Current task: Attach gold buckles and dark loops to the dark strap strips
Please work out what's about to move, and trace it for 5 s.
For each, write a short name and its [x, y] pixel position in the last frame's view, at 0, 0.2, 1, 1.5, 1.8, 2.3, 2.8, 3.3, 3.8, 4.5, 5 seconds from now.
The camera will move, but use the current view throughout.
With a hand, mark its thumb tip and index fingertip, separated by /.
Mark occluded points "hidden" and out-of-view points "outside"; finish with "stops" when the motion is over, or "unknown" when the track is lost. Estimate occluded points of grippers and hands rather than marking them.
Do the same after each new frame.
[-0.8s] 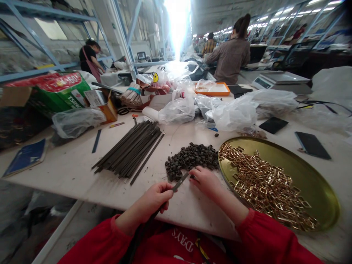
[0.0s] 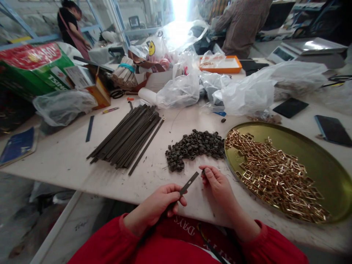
dark strap strip: [183, 191] [184, 191] [182, 198] [182, 194] [184, 196] [187, 196] [194, 194] [193, 184] [193, 189] [190, 185] [187, 187]
small dark loop: [203, 171] [203, 171] [201, 179] [201, 183] [196, 190] [203, 187] [197, 192] hidden hidden hidden hidden
gold buckle: hidden hidden hidden hidden hidden hidden hidden hidden [235, 168] [198, 189] [202, 184]
left hand: [183, 196]/[185, 195] [184, 195]/[186, 195] [182, 198]/[187, 199] [180, 199]/[185, 192] [183, 200]/[188, 193] [184, 197]/[185, 207] [192, 195]/[192, 189] [196, 190]/[193, 200] [199, 192]/[199, 206] [196, 189]/[195, 192] [187, 189]/[188, 197]
right hand: [206, 168]/[199, 168] [205, 170]/[201, 167] [204, 181]/[205, 177] [204, 183]/[203, 175] [196, 190]/[195, 186] [206, 190]/[205, 184] [197, 195]/[200, 179] [239, 173]/[235, 171] [236, 169]/[235, 171] [199, 187]/[197, 182] [204, 186]/[201, 177]

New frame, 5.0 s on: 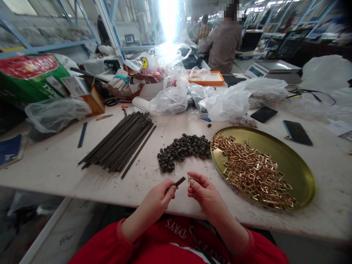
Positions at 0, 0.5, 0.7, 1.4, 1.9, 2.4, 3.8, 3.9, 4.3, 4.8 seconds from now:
dark strap strip: [177, 184] [181, 189] [181, 191] [175, 200] [177, 197] [175, 195] [171, 179] [174, 177] [178, 184] [179, 184]
gold buckle: [189, 180] [185, 187] [180, 194] [178, 203] [180, 196] [180, 193] hidden hidden hidden hidden
small dark loop: hidden hidden hidden hidden hidden hidden [182, 168] [181, 174] [183, 182] [182, 182]
left hand: [176, 186]/[177, 194] [181, 192]/[182, 197] [183, 193]/[182, 198] [181, 197]/[177, 203] [180, 197]/[180, 204] [181, 196]/[181, 196] [172, 180]/[173, 185] [175, 178]/[175, 184] [179, 185]/[180, 193] [182, 185]/[180, 194]
right hand: [190, 181]/[189, 175] [185, 186]/[185, 185] [183, 189]/[183, 194] [180, 202]/[176, 202] [184, 197]/[184, 200] [184, 198]/[179, 195] [183, 169]/[182, 170] [182, 173]/[181, 175] [183, 179]/[178, 181] [186, 179]/[181, 174]

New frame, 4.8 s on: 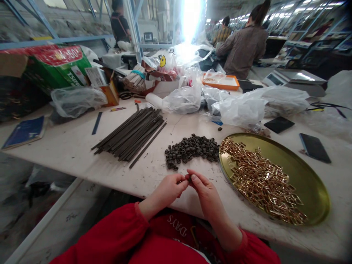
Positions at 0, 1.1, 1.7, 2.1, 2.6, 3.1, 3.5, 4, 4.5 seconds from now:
dark strap strip: [185, 180] [184, 186] [184, 194] [180, 199] [185, 206] [188, 199] [187, 198] [183, 203] [183, 204]
gold buckle: hidden [182, 185] [186, 192] [189, 197] [192, 197] [195, 198] [198, 199] [193, 204] hidden
small dark loop: [189, 178] [188, 186] [188, 194] [185, 198] [191, 206] [192, 199] [192, 199] [187, 205] [186, 205]
left hand: [189, 182]/[186, 190] [182, 189]/[187, 180] [184, 193]/[185, 176] [186, 200]/[187, 198] [182, 212]/[183, 208] [188, 203]/[187, 202] [184, 201]/[185, 201] [183, 205]/[184, 206] [182, 206]/[183, 205]
right hand: [193, 176]/[188, 171] [189, 186]/[187, 184] [187, 197]/[183, 189] [188, 194]/[191, 190] [195, 203]/[187, 203] [193, 198]/[190, 196] [190, 204]/[193, 196] [190, 206]/[188, 205] [191, 206]/[192, 206]

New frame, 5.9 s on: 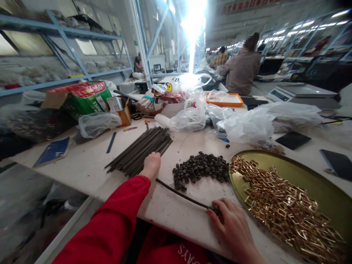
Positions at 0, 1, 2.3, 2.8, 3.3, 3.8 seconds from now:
dark strap strip: [156, 159] [179, 207] [194, 200] [203, 199] [204, 197] [206, 204]
small dark loop: hidden [196, 174] [205, 191] [207, 198] hidden hidden
left hand: [162, 159]/[160, 158] [181, 210]/[186, 208] [191, 203]/[191, 211] [205, 199]/[203, 208] [206, 195]/[202, 208] [209, 204]/[205, 213]
right hand: [210, 210]/[212, 204] [199, 179]/[195, 177] [207, 193]/[207, 190] [211, 202]/[209, 197] [234, 171]/[233, 170] [237, 174]/[235, 174]

